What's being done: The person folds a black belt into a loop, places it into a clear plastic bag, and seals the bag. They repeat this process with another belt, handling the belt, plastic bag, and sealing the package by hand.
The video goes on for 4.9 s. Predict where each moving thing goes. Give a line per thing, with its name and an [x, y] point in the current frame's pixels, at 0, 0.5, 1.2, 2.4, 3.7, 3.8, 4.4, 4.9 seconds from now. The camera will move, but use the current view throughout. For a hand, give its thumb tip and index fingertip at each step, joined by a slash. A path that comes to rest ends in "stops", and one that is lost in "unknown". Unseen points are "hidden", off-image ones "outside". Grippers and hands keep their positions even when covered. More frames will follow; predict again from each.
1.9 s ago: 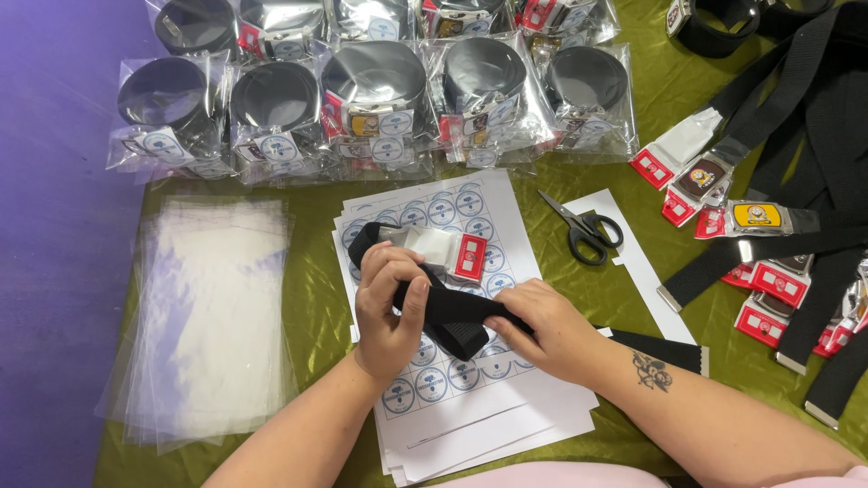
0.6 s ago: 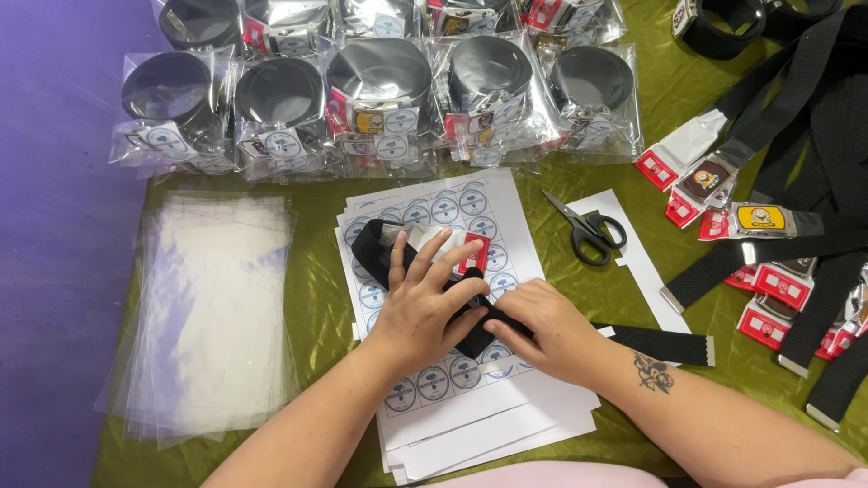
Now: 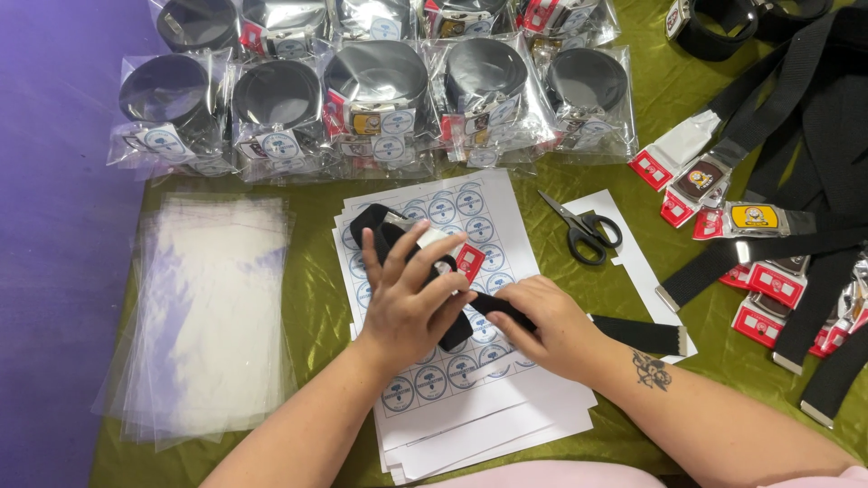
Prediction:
black belt with red-tagged buckle: [441, 278] [429, 284] [427, 280] [441, 300] [447, 314] [447, 312] [444, 333] [451, 339]
left hand: [474, 293]/[462, 291] [461, 296]/[454, 291] [469, 309]/[462, 298] [447, 294]/[447, 276] [419, 277]/[421, 247] [395, 302]/[416, 269] [461, 407]/[447, 404] [484, 458]/[463, 413]
right hand: [493, 313]/[490, 306] [528, 267]/[515, 272] [553, 271]/[540, 289] [621, 136]/[622, 106] [536, 280]/[524, 259] [548, 284]/[532, 266] [543, 272]/[530, 279] [506, 301]/[495, 280]

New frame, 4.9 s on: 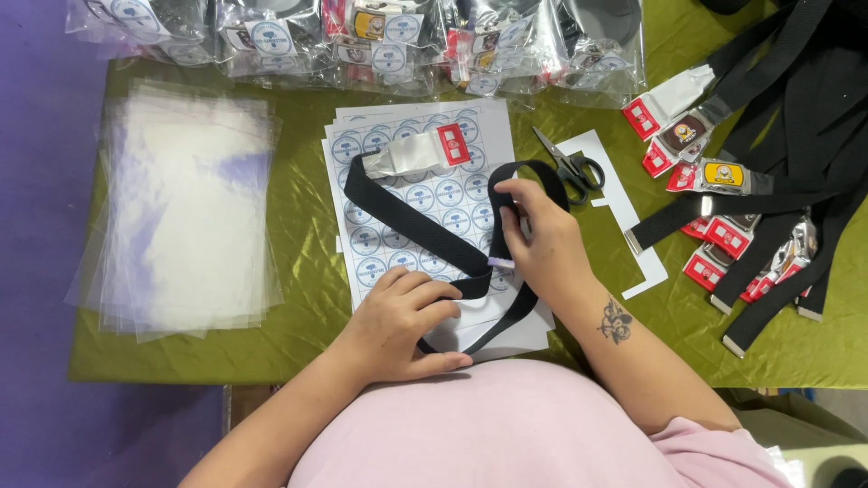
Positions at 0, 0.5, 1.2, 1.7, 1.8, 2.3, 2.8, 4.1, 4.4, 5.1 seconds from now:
black belt with red-tagged buckle: [448, 248] [432, 242] [416, 237] [420, 240] [420, 239] [428, 240] [434, 237] [452, 225] [467, 235] [420, 223]
left hand: [471, 358]/[453, 319] [413, 315]/[432, 300] [451, 314]/[437, 309] [452, 320]/[437, 313] [454, 319]/[441, 313] [449, 309]/[439, 302] [454, 312]/[445, 305] [367, 236]/[375, 236] [329, 256]/[340, 258] [391, 280]/[419, 241]
right hand: [506, 216]/[499, 191] [488, 293]/[480, 301] [482, 317]/[474, 307] [511, 286]/[498, 283] [480, 314]/[470, 298] [506, 288]/[495, 278] [517, 272]/[495, 272] [496, 275]/[486, 269] [525, 266]/[512, 264] [487, 244]/[484, 203]

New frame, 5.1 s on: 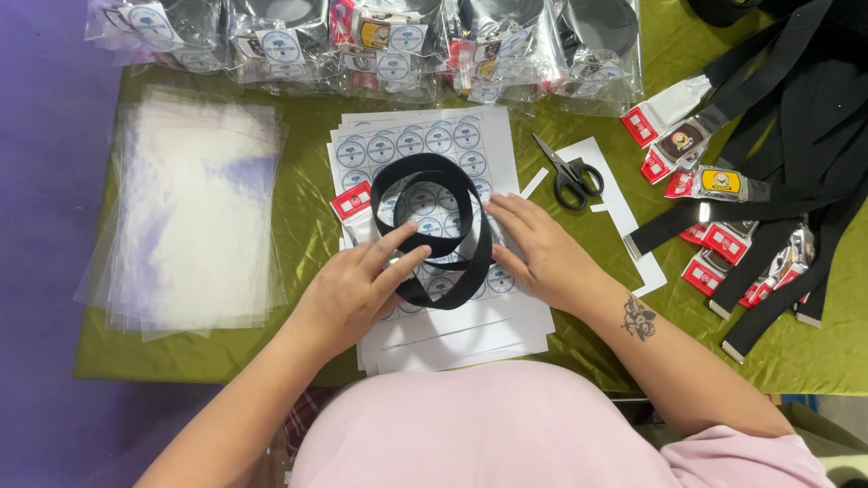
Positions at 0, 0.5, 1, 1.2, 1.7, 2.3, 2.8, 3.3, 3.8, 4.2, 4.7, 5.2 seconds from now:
black belt with red-tagged buckle: [425, 228] [414, 206] [434, 214] [443, 217] [432, 212] [440, 215] [446, 226] [439, 240] [458, 241] [445, 250] [429, 244] [459, 251]
left hand: [395, 284]/[423, 245] [391, 261]/[401, 247] [428, 281]/[434, 265] [444, 291]/[450, 269] [438, 255]/[445, 238] [415, 286]/[427, 278] [400, 284]/[402, 274] [344, 267]/[338, 266] [321, 267]/[316, 267] [356, 266]/[353, 269] [402, 278]/[400, 267] [353, 272]/[346, 271]
right hand: [490, 250]/[487, 209] [507, 282]/[501, 250] [487, 257]/[487, 252] [489, 251]/[492, 232] [500, 244]/[481, 227] [464, 263]/[454, 250] [453, 284]/[451, 253] [465, 283]/[456, 276] [517, 248]/[513, 249] [483, 238]/[482, 233] [415, 263]/[412, 228] [476, 282]/[468, 276]

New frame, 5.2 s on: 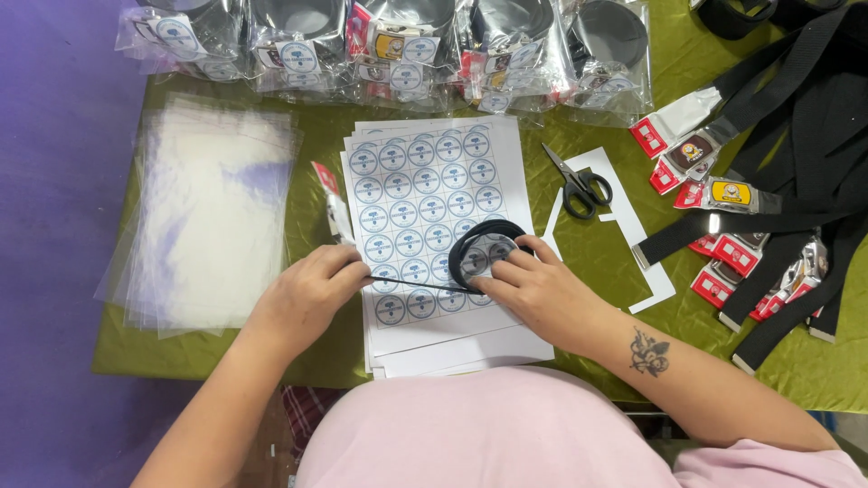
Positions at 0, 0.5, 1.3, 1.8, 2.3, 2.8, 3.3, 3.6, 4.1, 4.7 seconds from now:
black belt with red-tagged buckle: [472, 258] [449, 261] [457, 231] [457, 235] [480, 212] [496, 193] [489, 195] stops
clear plastic bag: hidden hidden hidden [211, 214] [305, 173] [331, 219] [319, 219] [319, 220] [315, 222] [312, 189]
left hand: [366, 276]/[360, 275] [410, 279]/[415, 266] [411, 267]/[416, 256] [272, 210]/[226, 182] [312, 247]/[323, 205] [427, 302]/[414, 246] [382, 271]/[383, 249] [394, 292]/[389, 249] [374, 289]/[391, 268] [294, 267]/[280, 246]
right hand: [488, 289]/[480, 283] [492, 262]/[485, 267] [435, 255]/[425, 224] [455, 281]/[450, 242] [477, 246]/[485, 231] [498, 217]/[505, 212] [494, 221]/[501, 214] [491, 224]/[498, 217] stops

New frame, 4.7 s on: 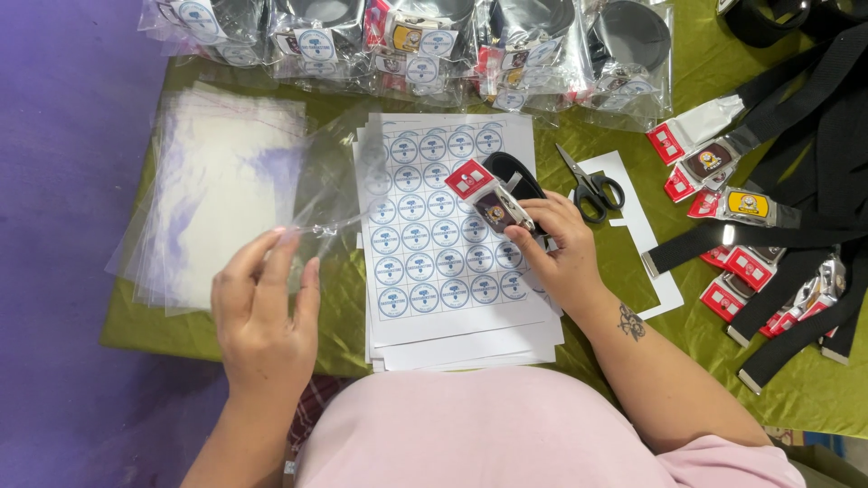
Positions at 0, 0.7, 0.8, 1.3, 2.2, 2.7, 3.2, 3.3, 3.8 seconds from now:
black belt with red-tagged buckle: [502, 199] [455, 299] [457, 286] [471, 257] [477, 226] [479, 215] [456, 242] [455, 246] [450, 249]
clear plastic bag: [332, 183] [380, 172] [390, 179] [403, 187] [422, 202] [406, 177] [395, 196] [394, 202] [383, 210]
left hand: [310, 259]/[298, 238] [363, 250]/[392, 215] [381, 260]/[407, 222] [401, 255]/[418, 216] [453, 285]/[477, 253] [471, 320]/[454, 281] [397, 231]/[406, 195] [399, 227]/[403, 191] [404, 223]/[431, 219]
right hand: [507, 230]/[510, 218] [466, 340]/[475, 315] [469, 333]/[475, 306] [479, 275]/[491, 270] [505, 229]/[501, 254] [508, 229]/[495, 237] [476, 277]/[477, 253] [465, 287]/[470, 257] [455, 294]/[466, 259]

